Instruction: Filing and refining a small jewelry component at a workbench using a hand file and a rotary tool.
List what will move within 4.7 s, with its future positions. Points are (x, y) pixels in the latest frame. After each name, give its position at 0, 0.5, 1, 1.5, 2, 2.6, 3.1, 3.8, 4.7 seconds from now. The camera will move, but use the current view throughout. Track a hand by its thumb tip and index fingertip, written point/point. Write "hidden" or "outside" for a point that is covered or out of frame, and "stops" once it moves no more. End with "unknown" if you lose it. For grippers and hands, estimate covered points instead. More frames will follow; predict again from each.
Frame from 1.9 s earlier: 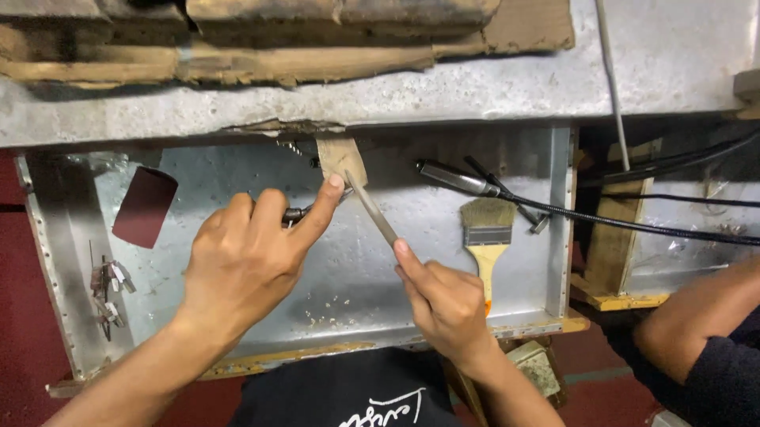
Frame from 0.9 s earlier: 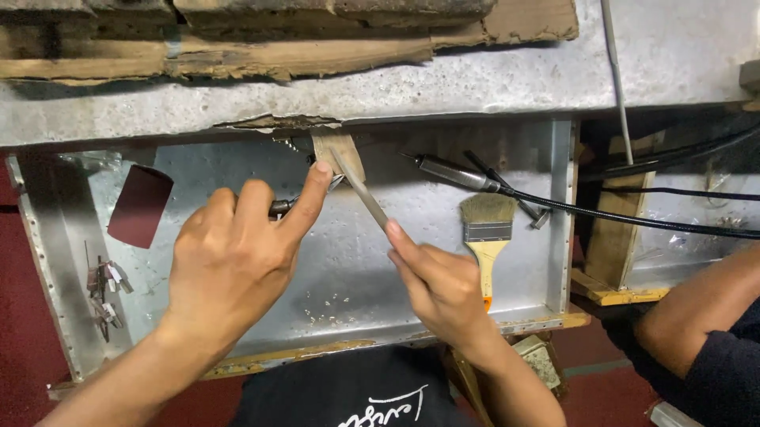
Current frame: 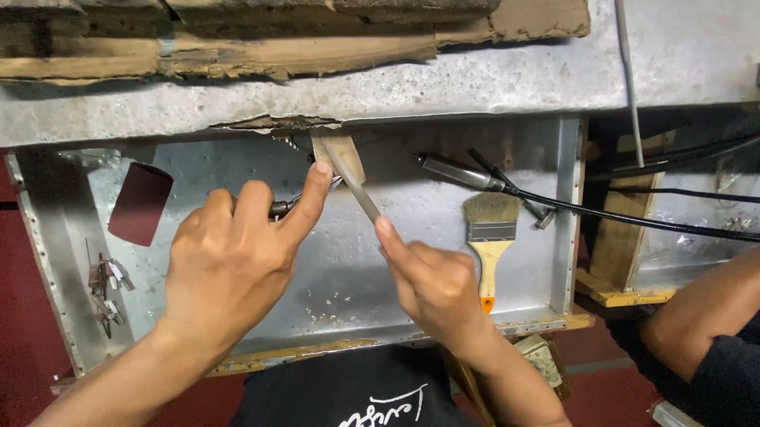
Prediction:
steel hand file: (363, 199) (374, 210) (362, 198) (356, 195) (377, 216) (426, 204) (382, 215) (386, 206) (401, 227)
red-handled pliers: (283, 208) (281, 209) (282, 210) (281, 209) (281, 210) (333, 301) (297, 224) (297, 214) (323, 299)
tiny silver jewelry piece: (341, 178) (342, 175) (341, 179) (342, 177) (344, 175) (381, 266) (338, 182) (340, 180) (380, 264)
left hand: (247, 214)/(323, 165) (253, 221)/(322, 167) (251, 220)/(322, 167) (244, 220)/(319, 167) (245, 221)/(324, 167) (342, 314)/(370, 258) (303, 233)/(333, 176) (300, 221)/(338, 175) (321, 313)/(366, 275)
right hand: (389, 244)/(384, 224) (399, 256)/(398, 236) (388, 248)/(384, 225) (387, 252)/(383, 223) (402, 266)/(402, 240) (401, 296)/(410, 247) (400, 267)/(401, 231) (407, 249)/(407, 221) (378, 275)/(386, 254)

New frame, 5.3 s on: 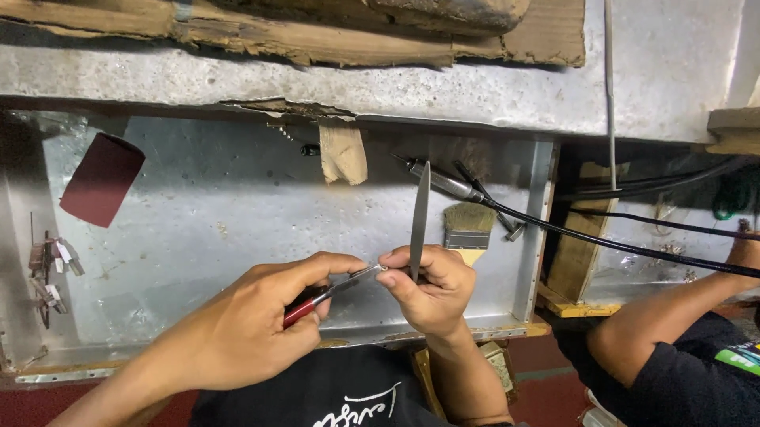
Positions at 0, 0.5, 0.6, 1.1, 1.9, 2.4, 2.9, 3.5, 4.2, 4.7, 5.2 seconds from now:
steel hand file: (419, 223) (404, 201) (395, 196) (379, 227) (373, 218) (369, 207) (375, 220) (368, 209) (371, 213) (363, 197) (371, 220)
red-handled pliers: (321, 297) (319, 289) (311, 252) (292, 201) stops
tiny silver jewelry piece: (381, 266) (376, 252) (372, 240) (355, 181) hidden hidden hidden hidden hidden hidden hidden
left hand: (308, 321)/(369, 273) (314, 305)/(362, 250) (305, 257)/(341, 205) (289, 193)/(349, 175) (264, 200)/(351, 171) (259, 201)/(352, 171) (260, 199)/(352, 171) (255, 203)/(349, 171) stops
right hand: (380, 275)/(387, 260) (383, 256)/(389, 231) (392, 249)/(426, 209) (399, 280)/(396, 241) (388, 272)/(390, 236) (383, 256)/(384, 218) (396, 277)/(396, 239) (386, 265)/(386, 227) (387, 268)/(388, 231) (376, 250)/(380, 213) (390, 274)/(390, 239)

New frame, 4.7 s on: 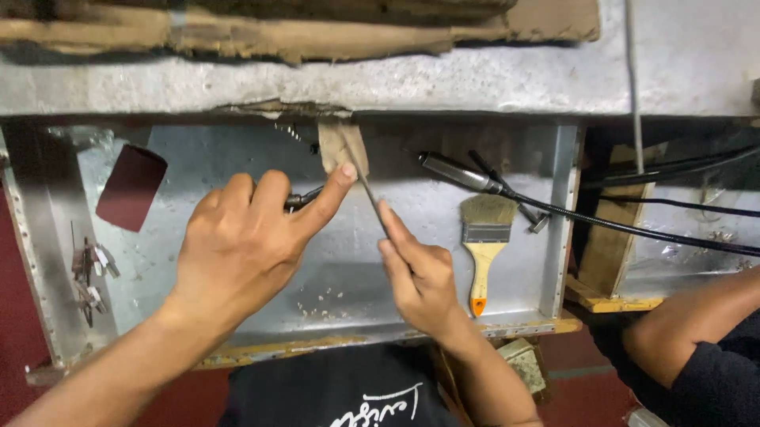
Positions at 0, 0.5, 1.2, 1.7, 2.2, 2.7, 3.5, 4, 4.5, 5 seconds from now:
steel hand file: (369, 192) (379, 215) (392, 202) (370, 196) (377, 210) (379, 215) (384, 203) (390, 200) (469, 168) (448, 209)
red-handled pliers: (296, 203) (295, 199) (289, 200) (290, 201) (290, 200) (288, 200) (302, 214) (301, 215) (338, 330) (337, 335)
tiny silver jewelry piece: hidden hidden (351, 178) hidden hidden hidden (344, 172) (341, 166) (402, 296) (402, 294)
left hand: (262, 200)/(350, 164) (262, 199)/(347, 167) (269, 196)/(342, 171) (260, 198)/(341, 166) (255, 200)/(342, 165) (276, 195)/(340, 167) (318, 224)/(332, 169) (318, 221)/(336, 167) (354, 343)/(394, 292) (350, 348)/(392, 290)
right hand: (385, 245)/(387, 207) (400, 269)/(399, 233) (398, 255)/(416, 217) (389, 243)/(390, 215) (401, 262)/(401, 237) (404, 263)/(405, 241) (404, 255)/(408, 224) (403, 257)/(408, 233) (433, 244)/(426, 252) (405, 297)/(408, 285)

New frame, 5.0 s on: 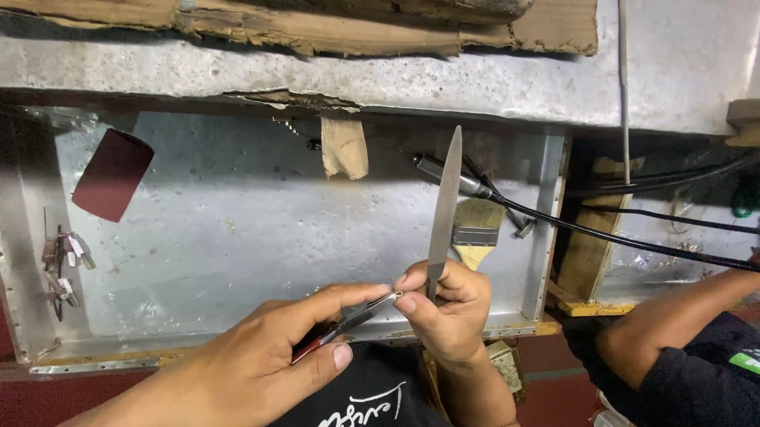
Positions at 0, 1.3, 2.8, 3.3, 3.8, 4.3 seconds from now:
steel hand file: (445, 211) (371, 199) (385, 213) (377, 199) (372, 185) (405, 221)
red-handled pliers: (331, 333) (274, 198) (293, 196) stops
tiny silver jewelry piece: (398, 293) (340, 172) hidden hidden hidden (355, 171)
left hand: (346, 346)/(388, 290) (280, 209)/(324, 169) (256, 195)/(345, 157) stops
right hand: (400, 297)/(403, 285) (396, 256)/(402, 224) (408, 276)/(410, 257) (401, 265)/(404, 242) (398, 249)/(397, 227) (421, 283)/(433, 259)

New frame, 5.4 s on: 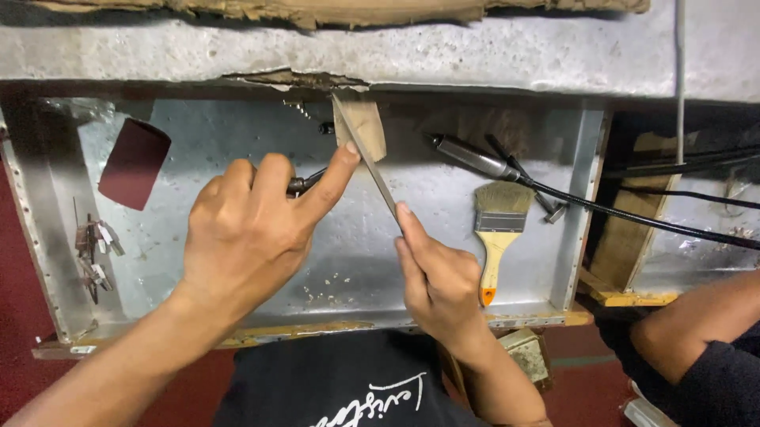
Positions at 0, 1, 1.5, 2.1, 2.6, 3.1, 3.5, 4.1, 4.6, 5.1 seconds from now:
steel hand file: (374, 173) (384, 196) (390, 198) (383, 194) (372, 174) (384, 194) (381, 179) (399, 196) (395, 206) (393, 200)
left hand: (263, 190)/(348, 144) (258, 192)/(349, 143) (264, 187)/(351, 147) (259, 197)/(349, 147) (268, 189)/(352, 145) (263, 194)/(349, 147) (262, 190)/(353, 145) (317, 209)/(338, 152) (286, 196)/(348, 157) (247, 191)/(353, 149)
right hand: (405, 238)/(405, 209) (412, 260)/(413, 230) (419, 262)/(418, 227) (411, 263)/(411, 231) (402, 237)/(404, 207) (412, 261)/(416, 231) (410, 238)/(410, 209) (422, 256)/(428, 225) (426, 273)/(423, 234) (425, 264)/(423, 230)

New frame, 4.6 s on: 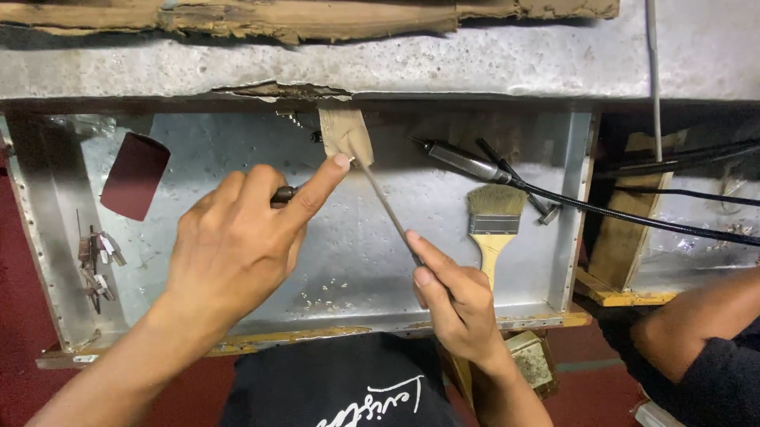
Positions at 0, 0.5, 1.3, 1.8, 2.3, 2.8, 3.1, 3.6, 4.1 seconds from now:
steel hand file: (388, 209) (386, 203) (366, 184) (387, 203) (370, 190) (390, 197) (385, 191) (374, 191) (391, 197)
left hand: (282, 201)/(340, 162) (243, 196)/(345, 154) stops
right hand: (421, 273)/(416, 236) (419, 265)/(416, 232) (396, 254)/(394, 217) (417, 268)/(416, 235) (400, 256)/(398, 221) (420, 262)/(417, 228) (415, 262)/(413, 226) (400, 258)/(397, 223) (421, 265)/(419, 229)

